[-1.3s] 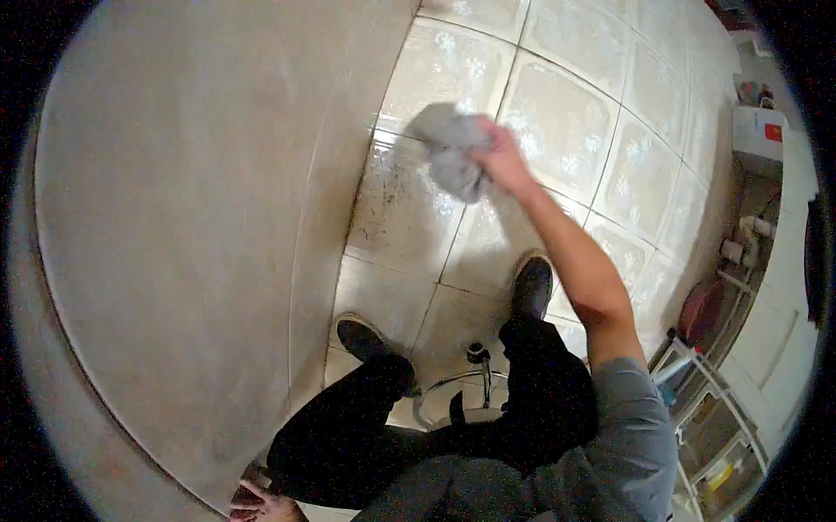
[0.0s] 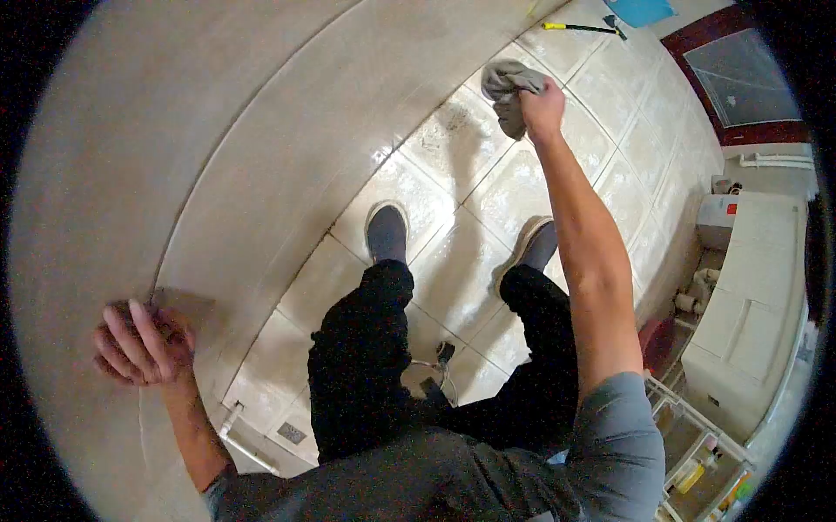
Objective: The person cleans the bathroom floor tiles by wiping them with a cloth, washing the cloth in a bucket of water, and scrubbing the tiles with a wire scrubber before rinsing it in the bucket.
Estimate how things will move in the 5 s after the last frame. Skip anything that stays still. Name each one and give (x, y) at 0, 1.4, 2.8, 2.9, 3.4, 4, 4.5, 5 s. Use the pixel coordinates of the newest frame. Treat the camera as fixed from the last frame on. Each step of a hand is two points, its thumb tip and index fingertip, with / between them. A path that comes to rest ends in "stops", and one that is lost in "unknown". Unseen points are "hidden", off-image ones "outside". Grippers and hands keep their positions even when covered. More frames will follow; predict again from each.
grey cleaning cloth: (509, 91) (422, 147) (461, 109) (472, 103) (696, 138) (627, 410) (577, 389) (589, 419)
left hand: (162, 316)/(127, 308) (165, 300)/(136, 293) (156, 306)/(126, 299) (163, 327)/(123, 314) (662, 314)/(709, 280) (634, 217)/(647, 201) (601, 245)/(607, 241) (626, 353)/(634, 353)
right hand: (524, 90)/(532, 77) (421, 173)/(416, 152) (472, 130)/(468, 109) (486, 108)/(483, 86) (716, 143)/(717, 124) (632, 419)/(639, 412) (585, 385)/(588, 382) (605, 424)/(604, 423)

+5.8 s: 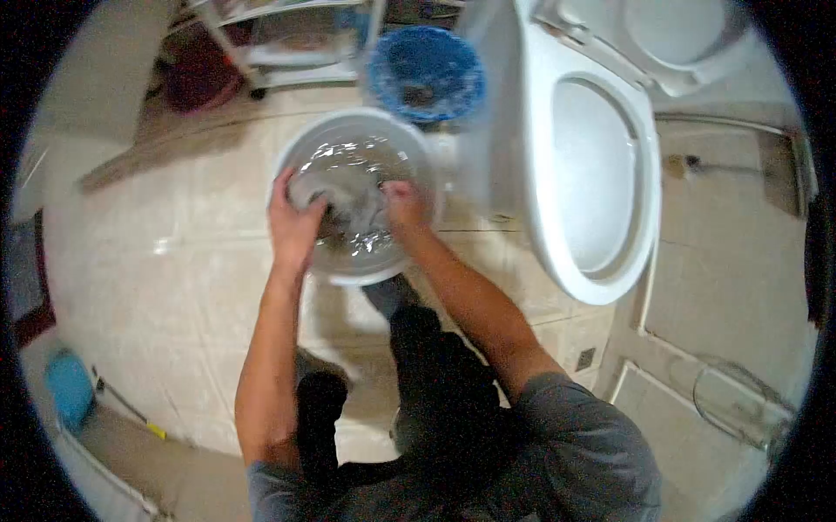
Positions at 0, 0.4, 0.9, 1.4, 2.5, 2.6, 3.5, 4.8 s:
grey cleaning cloth: (346, 200) (340, 208) (335, 194) (346, 193) (334, 217) (338, 193) (330, 193) (343, 188)
left hand: (325, 197)/(303, 166) (315, 195)/(331, 192) (305, 196)/(321, 183) (304, 189)/(315, 191) (316, 206)/(314, 206) (313, 212)/(314, 209) (295, 189)/(327, 188) (299, 190)/(306, 191)
right hand: (386, 187)/(386, 185) (351, 204)/(368, 181) (290, 217)/(299, 219) (363, 166)/(377, 162) (301, 162)/(300, 126) (309, 193)/(297, 160) (331, 192)/(341, 171) (358, 174)/(369, 163)

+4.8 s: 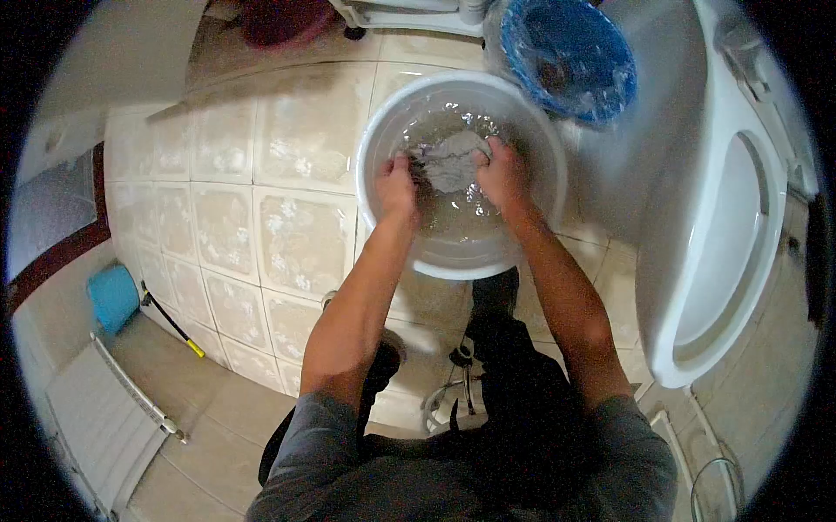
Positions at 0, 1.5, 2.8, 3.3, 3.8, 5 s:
grey cleaning cloth: (449, 162) (432, 166) (413, 165) (456, 168) (459, 173) (436, 157)
left hand: (397, 153)/(404, 153) (395, 142)/(431, 153) (388, 152)/(423, 150) (438, 174)/(406, 132) (448, 200)/(475, 116) (418, 135)/(442, 133)
right hand: (470, 152)/(485, 141) (436, 168)/(447, 145) (400, 184)/(409, 166) (488, 134)/(491, 129) (468, 140)/(441, 148) (408, 188)/(415, 182)

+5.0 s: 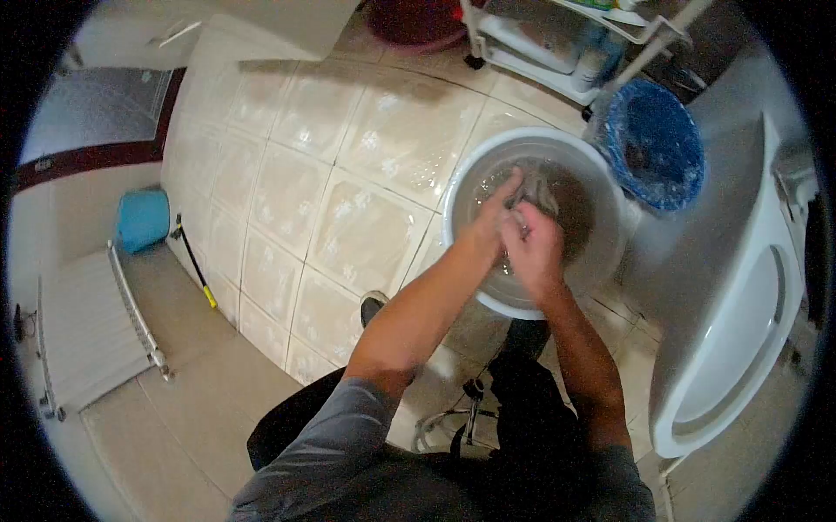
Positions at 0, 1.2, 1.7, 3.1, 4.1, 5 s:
grey cleaning cloth: (528, 200) (510, 200) (528, 214) (517, 199) (546, 220) (529, 219)
left hand: (517, 176)/(534, 180) (510, 175)/(525, 186) (497, 183)/(513, 192) (515, 236)/(507, 190) (559, 193)/(552, 168) (567, 180)/(572, 171)
right hand: (501, 218)/(506, 215) (483, 218)/(489, 216) (555, 190)/(562, 183) (539, 216)/(549, 200) (556, 224)/(536, 207) (514, 230)/(504, 233)

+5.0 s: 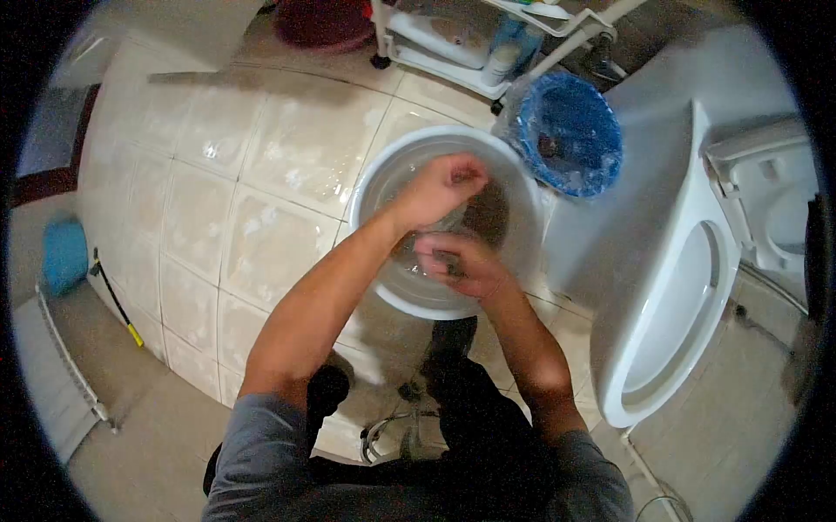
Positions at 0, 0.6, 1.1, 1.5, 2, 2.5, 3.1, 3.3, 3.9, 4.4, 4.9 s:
grey cleaning cloth: (447, 228) (450, 216) (444, 239) (429, 218) (297, 263) (465, 232) (430, 277) (538, 193) (475, 400) (182, 366) (111, 358)
left hand: (484, 187)/(488, 177) (452, 172)/(461, 164) (465, 199)/(473, 194) (433, 181)/(435, 176) (279, 202)/(286, 191) (413, 271)/(409, 250) (402, 194)/(392, 183) (320, 300)/(309, 224) (169, 407)/(173, 389) (226, 505)/(215, 494) (154, 421)/(145, 407)
right hand: (432, 240)/(422, 244) (448, 238)/(430, 235) (416, 265)/(418, 260) (408, 228)/(415, 216) (433, 224)/(438, 190) (475, 231)/(473, 189) (424, 236)/(446, 170) (462, 214)/(499, 161) (438, 430)/(501, 322) (180, 383)/(166, 333) (109, 370)/(104, 339)

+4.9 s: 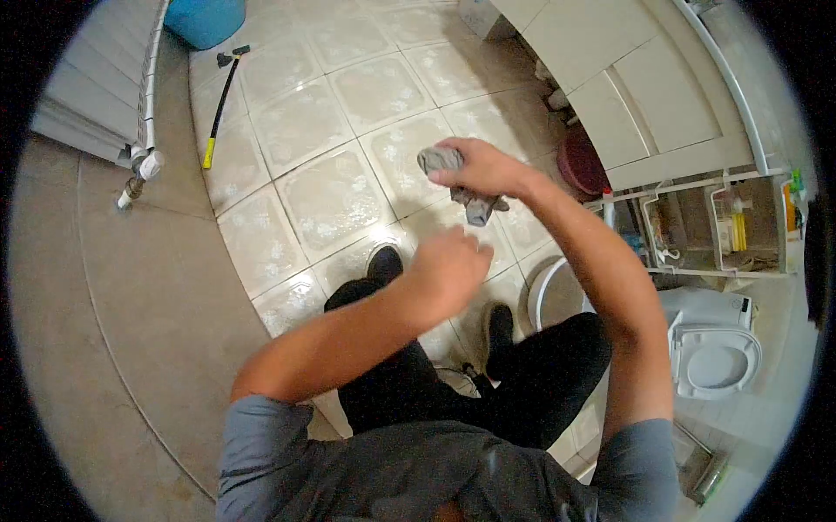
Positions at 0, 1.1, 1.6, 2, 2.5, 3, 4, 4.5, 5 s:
grey cleaning cloth: (460, 183) (512, 147) hidden hidden hidden hidden (452, 133) (455, 148) (460, 155)
black and yellow long-handled scraper: (219, 111) (219, 111) (222, 103) (237, 101) (208, 86) (252, 152) (232, 150) stops
dark wire scrubber: (223, 59) (223, 59) (223, 59) (223, 59) (223, 59) (307, 101) (305, 138) (282, 136) (289, 142)
left hand: (467, 272)/(474, 254) (241, 157)/(236, 151) (225, 144)/(213, 146) (239, 138)/(232, 140) (213, 108)/(208, 110) (251, 203)/(242, 197) (303, 118)/(300, 109) (277, 112)/(274, 106) (279, 120)/(283, 113)
right hand: (437, 181)/(438, 156) (509, 151)/(514, 139) (492, 178)/(494, 177) (486, 200)/(490, 199) (485, 197)/(489, 195) (487, 186)/(489, 181) (449, 131)/(453, 127) (453, 144)/(455, 142) (456, 147)/(458, 150)

